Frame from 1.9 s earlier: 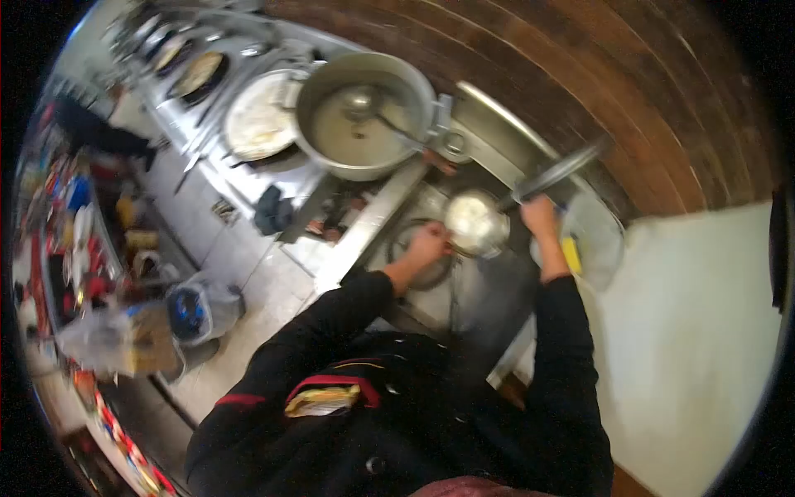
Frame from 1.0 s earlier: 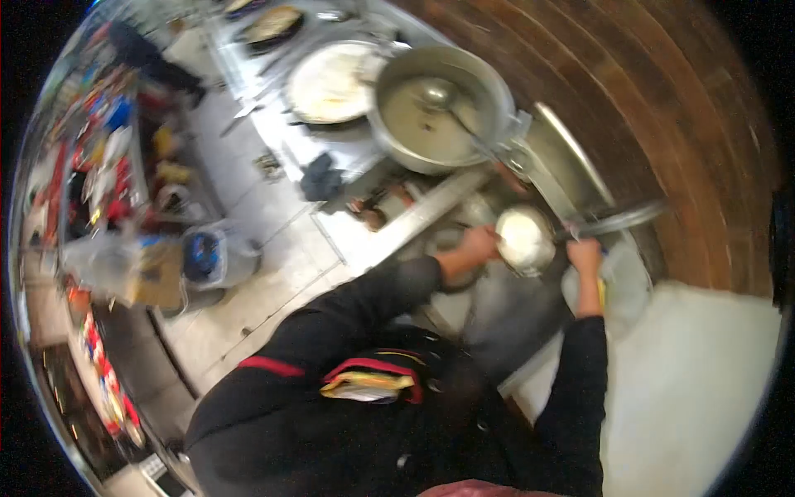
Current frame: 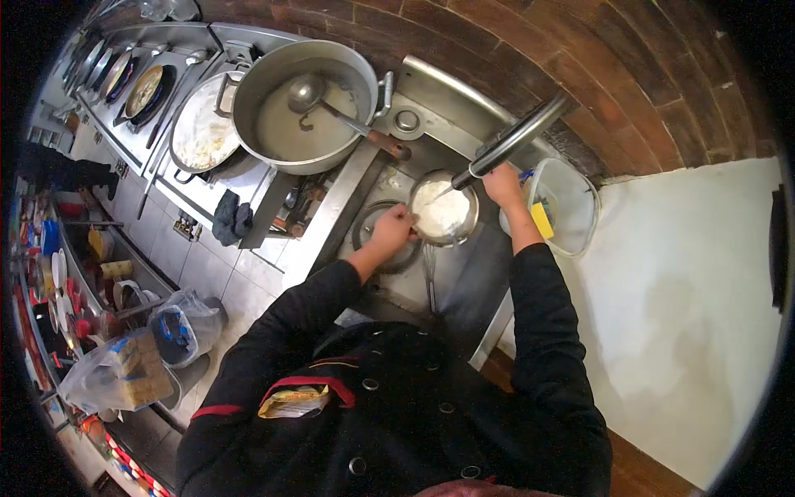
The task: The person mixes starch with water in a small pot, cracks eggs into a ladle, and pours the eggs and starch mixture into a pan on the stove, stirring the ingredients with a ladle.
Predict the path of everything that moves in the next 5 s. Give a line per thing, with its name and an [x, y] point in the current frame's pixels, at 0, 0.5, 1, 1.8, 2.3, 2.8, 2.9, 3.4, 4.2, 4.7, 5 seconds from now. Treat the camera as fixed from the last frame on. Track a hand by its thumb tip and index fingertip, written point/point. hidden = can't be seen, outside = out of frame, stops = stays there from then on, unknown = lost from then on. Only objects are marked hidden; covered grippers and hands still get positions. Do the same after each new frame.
small steel bowl of starch mixture: [443, 207] [450, 206] [443, 209] [422, 219] [319, 271] [282, 290] [283, 286] stops
small metal spoon: [452, 240] [452, 240] [452, 240] [452, 240] [315, 322] [280, 316] [267, 328] [264, 304] [259, 298] [242, 327] [255, 334]
metal faucet handle: [497, 168] [495, 167] [489, 168] [493, 152] [477, 173] stops
left hand: [417, 215]/[411, 223] [421, 214]/[416, 220] [417, 218]/[412, 226] [395, 232]/[386, 242] [303, 291]/[305, 298] [271, 300]/[270, 306] stops
right hand: [480, 164]/[483, 164] [478, 165]/[480, 164] [476, 168]/[479, 167] [486, 150]/[489, 149] [333, 309]/[343, 299] [311, 291]/[313, 286] [302, 307]/[302, 302] [305, 290]/[297, 280] [300, 278]/[292, 273] [280, 304]/[280, 300] [298, 312]/[294, 306]

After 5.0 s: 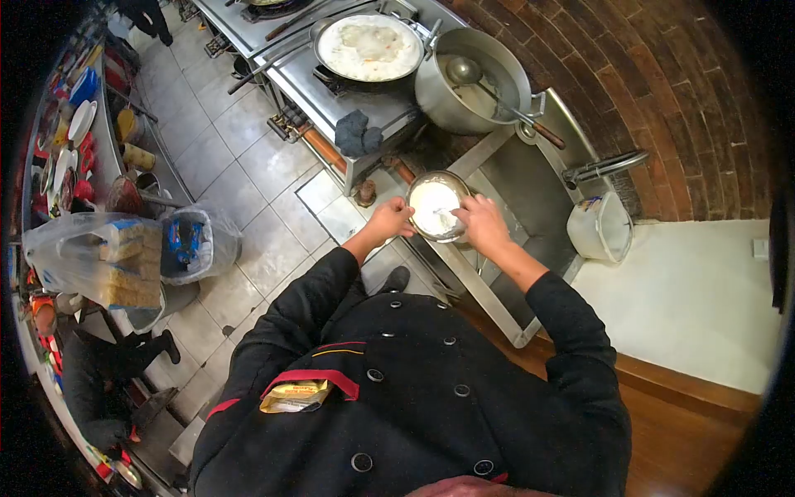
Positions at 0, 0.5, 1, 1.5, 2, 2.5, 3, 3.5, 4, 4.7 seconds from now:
small steel bowl of starch mixture: [439, 206] [440, 208] [442, 205] [441, 206] [443, 206] [442, 205] [443, 205] [443, 205] [448, 205] [527, 196]
small metal spoon: [451, 215] [455, 212] [455, 226] [464, 199] [453, 224] [464, 213] [440, 227] [458, 201] [449, 223] [476, 237]
left hand: [414, 208]/[407, 214] [416, 214]/[410, 219] [417, 214]/[411, 219] [417, 213]/[408, 217] [417, 215]/[410, 218] [418, 214]/[410, 216] [421, 215]/[413, 218] [421, 212]/[412, 214] [424, 213]/[416, 215] [505, 196]/[497, 196]
right hand: [464, 221]/[456, 216] [461, 220]/[455, 212] [461, 234]/[457, 226] [468, 205]/[465, 200] [457, 233]/[454, 225] [470, 216]/[471, 213] [448, 228]/[444, 228] [467, 208]/[463, 200] [455, 224]/[452, 222] [581, 174]/[581, 175]

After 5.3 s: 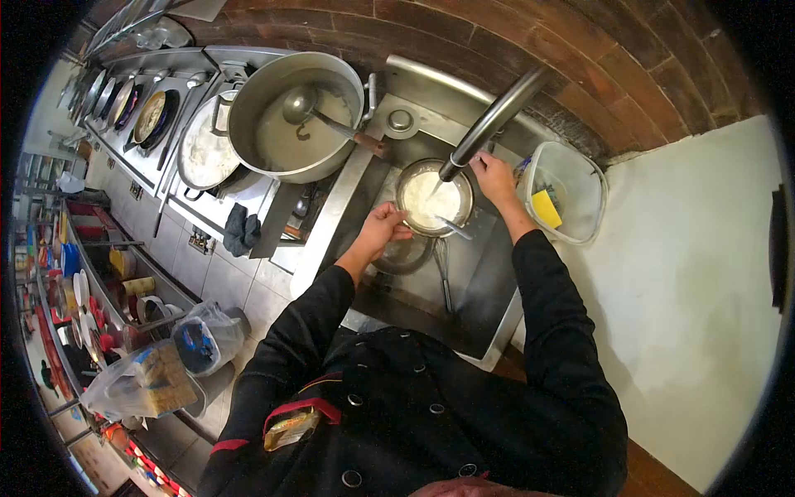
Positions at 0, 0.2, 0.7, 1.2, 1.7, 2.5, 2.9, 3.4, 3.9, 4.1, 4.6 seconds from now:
small steel bowl of starch mixture: [435, 198] [435, 199] [373, 238] [306, 286] [294, 297] stops
small metal spoon: [455, 227] [455, 227] [455, 227] [313, 285] [314, 283] [288, 319] [294, 296] [300, 291] [303, 279] [318, 292] [316, 319]
left hand: [406, 212]/[396, 216] [406, 213]/[397, 217] [349, 259]/[343, 263] [289, 302]/[285, 307] [282, 308]/[279, 311] stops
right hand: [473, 159]/[477, 155] [472, 156]/[476, 155] [420, 233]/[438, 236] [321, 287]/[314, 283] [320, 288]/[318, 281] [294, 322]/[292, 315] [300, 303]/[298, 296] [313, 297]/[306, 292] [311, 285]/[309, 280] [327, 301]/[328, 297] [320, 324]/[325, 319]

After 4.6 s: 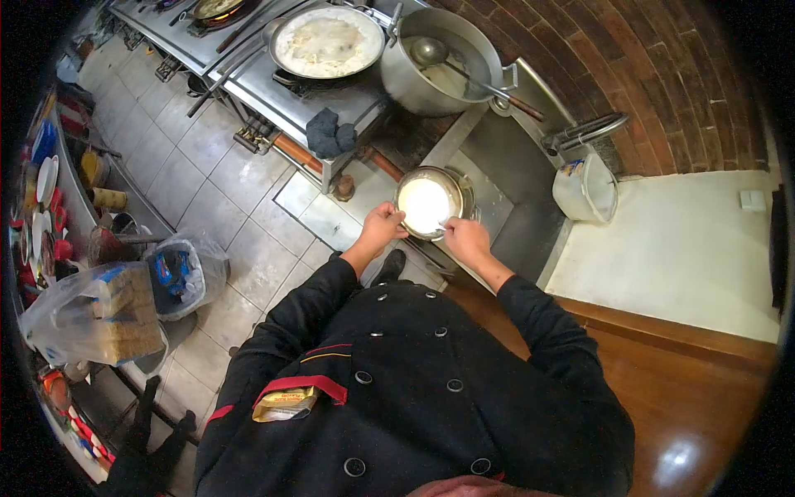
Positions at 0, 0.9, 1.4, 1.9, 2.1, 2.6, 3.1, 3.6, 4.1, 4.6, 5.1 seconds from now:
small steel bowl of starch mixture: [429, 203] [431, 204] [436, 204] [442, 193] [441, 193] [385, 202] [266, 222] [190, 224] [157, 165] [143, 112] [138, 87]
small metal spoon: [442, 227] [446, 210] [457, 209] [455, 202] [450, 186] [401, 181] [280, 191] [206, 194] [174, 136] [163, 93] [155, 77]
left hand: [404, 212]/[396, 217] [406, 217]/[399, 219] [412, 219]/[407, 223] [422, 216]/[419, 220] [422, 219]/[418, 223] [369, 234]/[367, 239] [256, 252]/[253, 260] [188, 253]/[188, 261] [152, 196]/[152, 205] [135, 139]/[132, 147] [128, 110]/[127, 114]
right hand: [450, 230]/[450, 229] [453, 216]/[449, 212] [466, 215]/[460, 213] [468, 209]/[463, 207] [466, 195]/[462, 193] [414, 190]/[410, 189] [285, 199]/[285, 196] [204, 200]/[208, 198] [173, 135]/[177, 137] [162, 93]/[165, 92] [151, 72]/[153, 74]

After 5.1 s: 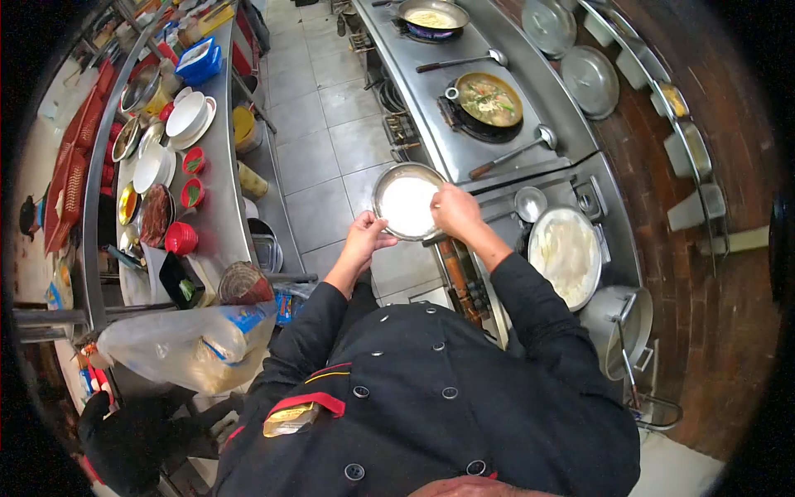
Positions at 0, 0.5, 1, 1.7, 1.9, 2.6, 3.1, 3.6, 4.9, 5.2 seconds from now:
small steel bowl of starch mixture: [410, 201] [390, 158] [389, 153] [394, 155] [396, 158] [392, 157] [392, 157] [392, 158] [400, 152] [409, 153]
small metal spoon: [434, 205] [416, 174] [413, 164] [428, 161] [436, 167] [422, 169] [420, 165] [422, 159] [428, 158] [426, 149]
left hand: [385, 220]/[380, 223] [364, 169]/[358, 172] [364, 164]/[358, 166] [368, 166]/[362, 168] [368, 167]/[364, 170] [367, 168]/[361, 170] [367, 167]/[360, 170] [367, 170]/[361, 172] [374, 165]/[366, 168] [381, 165]/[374, 168]
right hand: [439, 206]/[437, 207] [405, 163]/[405, 163] [406, 154]/[407, 156] [422, 155]/[422, 156] [428, 159]/[428, 158] [411, 156]/[410, 159] [408, 156]/[408, 157] [410, 151]/[409, 152] [434, 152]/[430, 148] [448, 154]/[442, 148]

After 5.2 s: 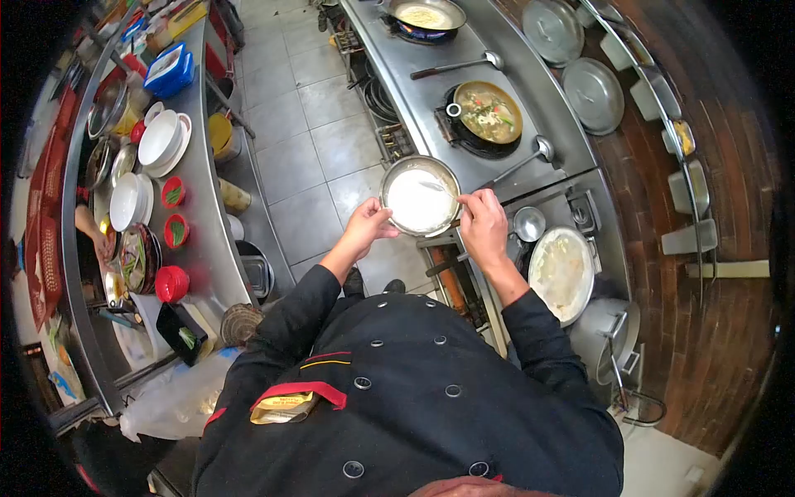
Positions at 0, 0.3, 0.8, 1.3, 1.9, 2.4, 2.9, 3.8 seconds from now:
small steel bowl of starch mixture: [420, 196] [437, 200] [441, 187] [446, 168] [466, 166] stops
small metal spoon: [437, 189] [453, 225] [463, 186] stops
long steel ladle with dark grip: [509, 235] [509, 235] [499, 241] [557, 268] [567, 284] [429, 182] [313, 100] [280, 70]
left hand: [391, 210]/[383, 214] [406, 212]/[401, 213] [409, 193]/[402, 193] [419, 163]/[413, 161] [441, 160]/[436, 163] [277, 165]/[278, 161] [145, 109]/[136, 112] [139, 66]/[131, 70]
right hand: [468, 208]/[462, 202] [479, 226]/[479, 216] [456, 254]/[446, 260] [505, 312]/[508, 319] [515, 328]/[512, 334] [440, 259]/[441, 263] [331, 142]/[333, 149] [281, 95]/[284, 101]

